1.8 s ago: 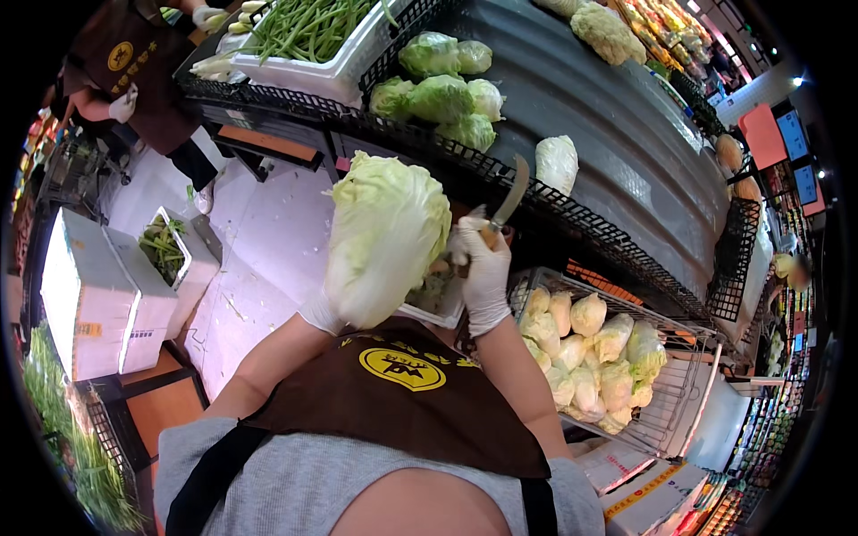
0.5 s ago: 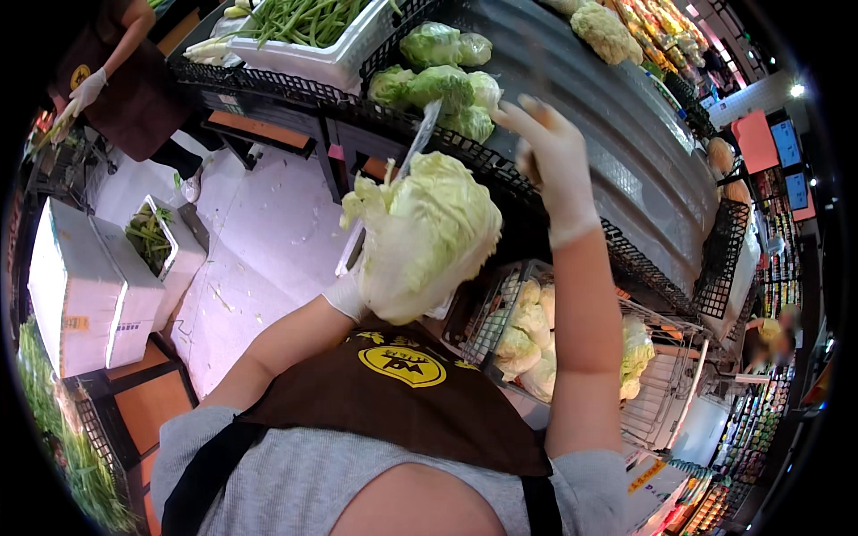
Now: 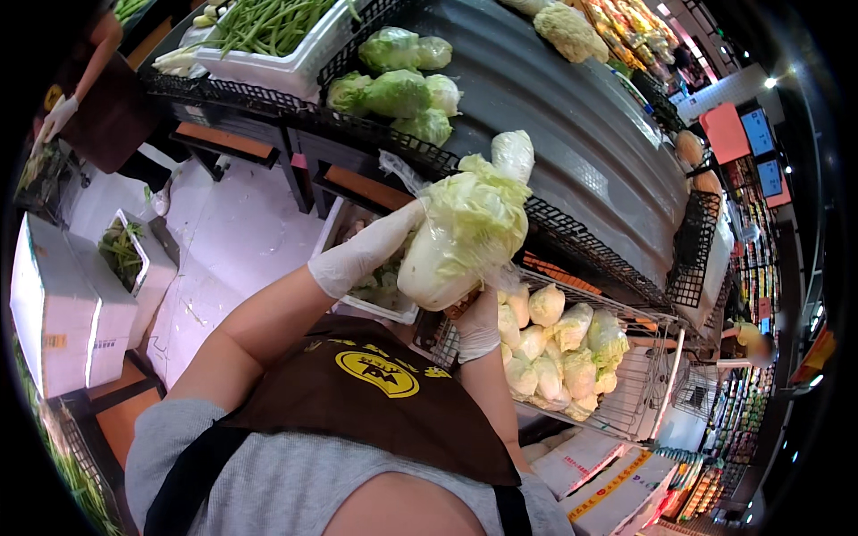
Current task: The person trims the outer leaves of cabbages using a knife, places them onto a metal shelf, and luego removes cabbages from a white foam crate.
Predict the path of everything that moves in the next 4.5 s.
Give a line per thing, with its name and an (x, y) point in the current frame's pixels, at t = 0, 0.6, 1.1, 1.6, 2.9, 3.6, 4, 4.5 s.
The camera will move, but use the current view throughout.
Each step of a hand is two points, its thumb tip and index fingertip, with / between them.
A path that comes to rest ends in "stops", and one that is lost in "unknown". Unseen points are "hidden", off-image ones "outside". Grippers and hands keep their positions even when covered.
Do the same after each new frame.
curved knife with wooden handle: hidden hidden hidden (492, 229) (528, 265) (442, 207) (471, 214) hidden
pale napa cabbage: (463, 234) (494, 248) (519, 266) (424, 219) (295, 146) (281, 156) (367, 212) (416, 266)
clear plastic wrap: (463, 228) (452, 200) (402, 232) hidden hidden hidden hidden hidden
torn cabbage leaf: hidden (402, 202) (383, 244) hidden hidden hidden hidden hidden
long cabbage leaf: hidden hidden hidden hidden (418, 265) (425, 234) hidden hidden
left hand: (436, 200)/(457, 200) (414, 201)/(426, 197) (402, 222)/(396, 221) (406, 270)/(384, 201) (264, 169)/(314, 147) (244, 174)/(309, 155) (358, 260)/(339, 190) (378, 272)/(436, 241)
right hand: (491, 262)/(461, 251) (509, 282)/(488, 256) (524, 297)/(508, 263) (436, 256)/(439, 255) (470, 277)/(473, 260) (424, 230)/(431, 224) (444, 233)/(428, 219) (466, 241)/(416, 214)

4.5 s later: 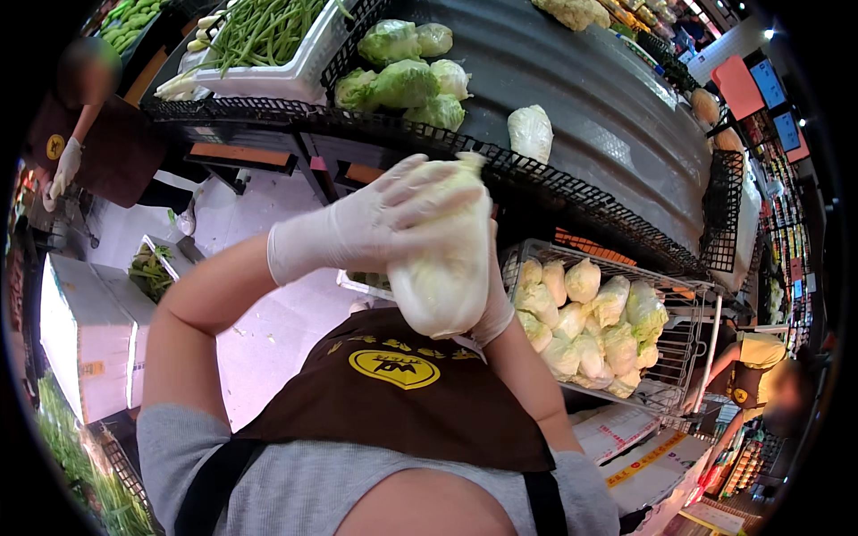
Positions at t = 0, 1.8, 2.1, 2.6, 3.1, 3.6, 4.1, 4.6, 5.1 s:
curved knife with wooden handle: hidden (447, 277) (471, 295) (439, 302) (443, 316) (446, 329) (449, 341) (472, 367) (485, 383)
pale napa cabbage: (440, 252) (363, 309) (352, 281) (396, 32) (395, 42) (385, 44) stops
small yellowish napa cabbage: hidden hidden hidden hidden hidden hidden (527, 333) (515, 342) (511, 342)
left hand: (404, 263)/(457, 224) (352, 322)/(382, 272) (343, 285)/(365, 235) (404, 57)/(394, 3) (409, 69)/(416, 20) (405, 148)/(403, 88) (447, 257)/(454, 211) (501, 344)/(503, 325) (502, 341)/(508, 335)
right hand: (489, 221)/(436, 201) (459, 286)/(463, 291) (467, 283)/(473, 301) (450, 290)/(442, 308) (444, 295)/(436, 315) (434, 293)/(429, 315) (442, 343)/(442, 359) (472, 380)/(468, 387) (488, 394)/(481, 403)

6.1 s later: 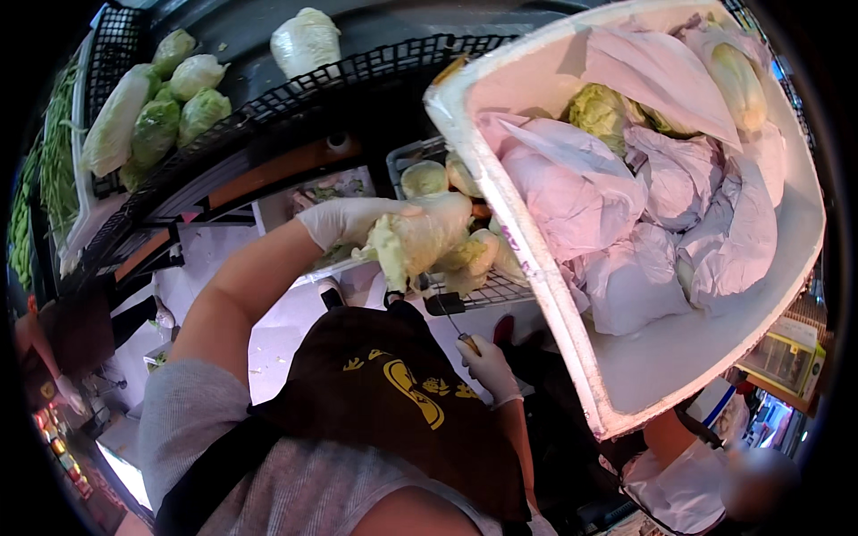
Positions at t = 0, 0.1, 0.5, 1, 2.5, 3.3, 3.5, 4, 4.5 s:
curved knife with wooden handle: (456, 330) (455, 329) (463, 336) (479, 346) (458, 368) (467, 306) (431, 242) (246, 177) (231, 325)
small yellowish napa cabbage: (418, 234) (396, 239) (393, 269) (440, 196) hidden hidden hidden hidden hidden
plump pale napa cabbage: hidden hidden hidden hidden hidden (370, 259) (316, 257) (235, 302) (183, 300)
clear plastic wrap: hidden hidden hidden hidden hidden (370, 259) (316, 257) (235, 302) (183, 300)
left hand: (421, 209)/(431, 231) (396, 209)/(412, 235) (401, 248)/(403, 266) (457, 198)/(445, 177) (447, 245)/(454, 225) (331, 270)/(336, 233) (260, 282)/(283, 251) (152, 296)/(203, 258) (145, 292)/(175, 253)
right hand: (459, 345)/(463, 351) (459, 344)/(463, 352) (462, 349)/(467, 357) (474, 354)/(474, 360) (456, 386)/(452, 394) (442, 328)/(444, 321) (389, 281)/(388, 261) (272, 226)/(250, 249) (254, 345)/(260, 329)

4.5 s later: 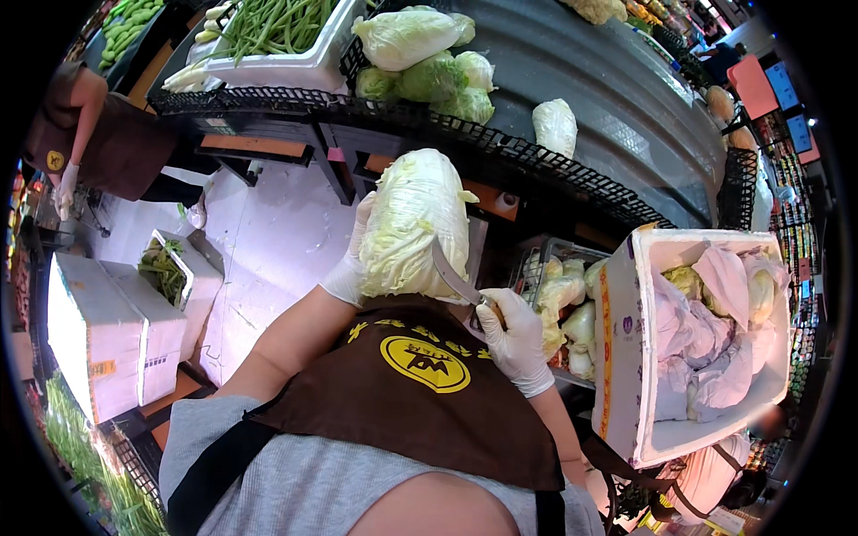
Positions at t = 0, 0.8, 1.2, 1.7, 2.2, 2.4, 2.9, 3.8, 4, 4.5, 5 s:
curved knife with wooden handle: (456, 279) (456, 244) (445, 214) (503, 168) (503, 170) (452, 221) (517, 198) hidden hidden hidden (570, 201)
plump pale napa cabbage: (416, 225) (412, 231) (410, 229) (434, 290) (381, 225) (380, 209) (465, 240) (486, 284) (511, 296) (554, 272) (469, 190)
clear plastic wrap: (416, 225) (412, 231) (417, 236) (462, 305) (453, 229) (468, 234) (503, 246) (562, 178) (445, 212) hidden hidden
left hand: (382, 185)/(439, 187) (375, 201)/(415, 199) (375, 210)/(411, 206) (415, 271)/(424, 244) (368, 189)/(412, 185) (360, 168)/(411, 157) (468, 192)/(478, 195) (517, 103)/(488, 143) (419, 174)/(400, 189) (458, 226)/(459, 216) (424, 159)/(444, 142)
right hand: (478, 306)/(484, 297) (472, 278)/(480, 272) (467, 244)/(478, 238) (507, 197)/(515, 200) (462, 197)/(460, 203) (445, 239)/(444, 248) (483, 243)/(471, 218) (534, 277)/(484, 254) (544, 289)/(500, 268) (594, 297)/(562, 256) (573, 240)/(520, 214)

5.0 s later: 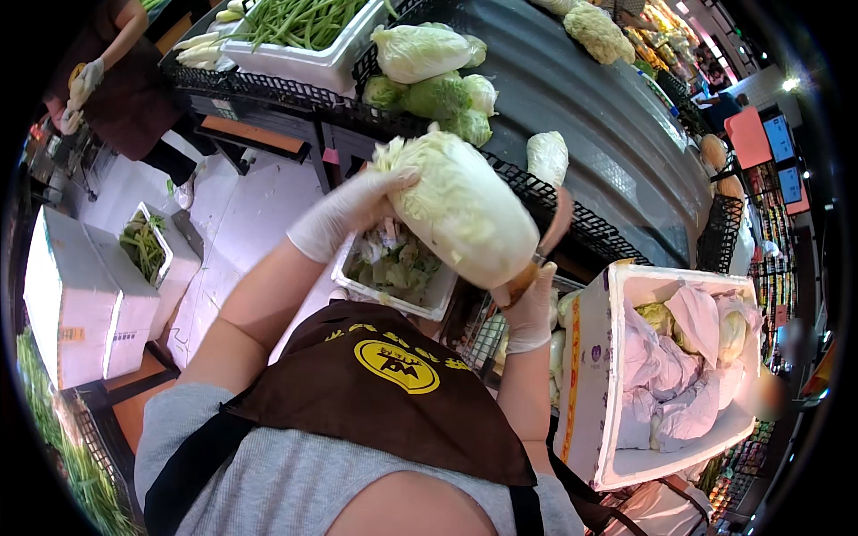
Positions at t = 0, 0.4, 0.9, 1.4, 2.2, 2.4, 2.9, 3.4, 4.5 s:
curved knife with wooden handle: (554, 230) hidden hidden hidden (525, 239) (506, 230) (556, 187) (464, 225) (466, 234)
plump pale napa cabbage: (460, 208) (463, 237) (477, 253) (559, 234) (462, 199) (445, 192) (356, 231) (386, 172) (369, 295)
broad cabbage leaf: hidden hidden (480, 168) (406, 270) hidden hidden hidden hidden hidden
left hand: (423, 172)/(443, 159) (481, 193)/(464, 147) (486, 159)/(502, 174) (409, 221)/(419, 235) (449, 217)/(454, 187) (420, 212)/(428, 172) (330, 198)/(387, 216) (342, 186)/(391, 158) (359, 242)/(393, 253)
right hand: (553, 267)/(504, 238) (482, 300)/(443, 261) (510, 312)/(453, 267) (567, 279)/(527, 233) (468, 255)/(483, 235) (449, 250)/(469, 234) (520, 224)/(521, 234) (449, 250)/(416, 250) (413, 265)/(416, 259)

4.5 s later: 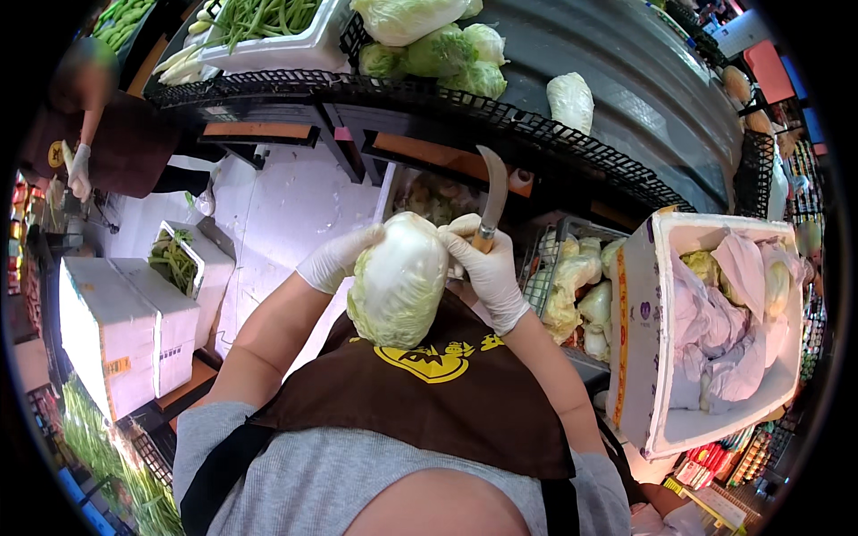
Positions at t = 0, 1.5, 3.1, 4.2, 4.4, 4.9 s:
plump pale napa cabbage: (398, 280) (389, 279) (547, 84) stops
large leafy green cabbage: hidden hidden (727, 293) (718, 284) (734, 279) (719, 257)
pink wrapping paper sheet: (741, 268) (741, 268) (741, 268) (727, 239) (746, 222) (731, 243)
left hand: (378, 226)/(419, 227) (384, 266)/(417, 243) (709, 275)/(704, 277) (717, 288)/(716, 268) (730, 274)/(736, 261) (700, 187)/(686, 191)
right hand: (441, 240)/(443, 232) (493, 246)/(497, 260) (551, 303)/(538, 311) (550, 326)/(545, 324) (554, 329)/(546, 328) (560, 325)/(547, 327)

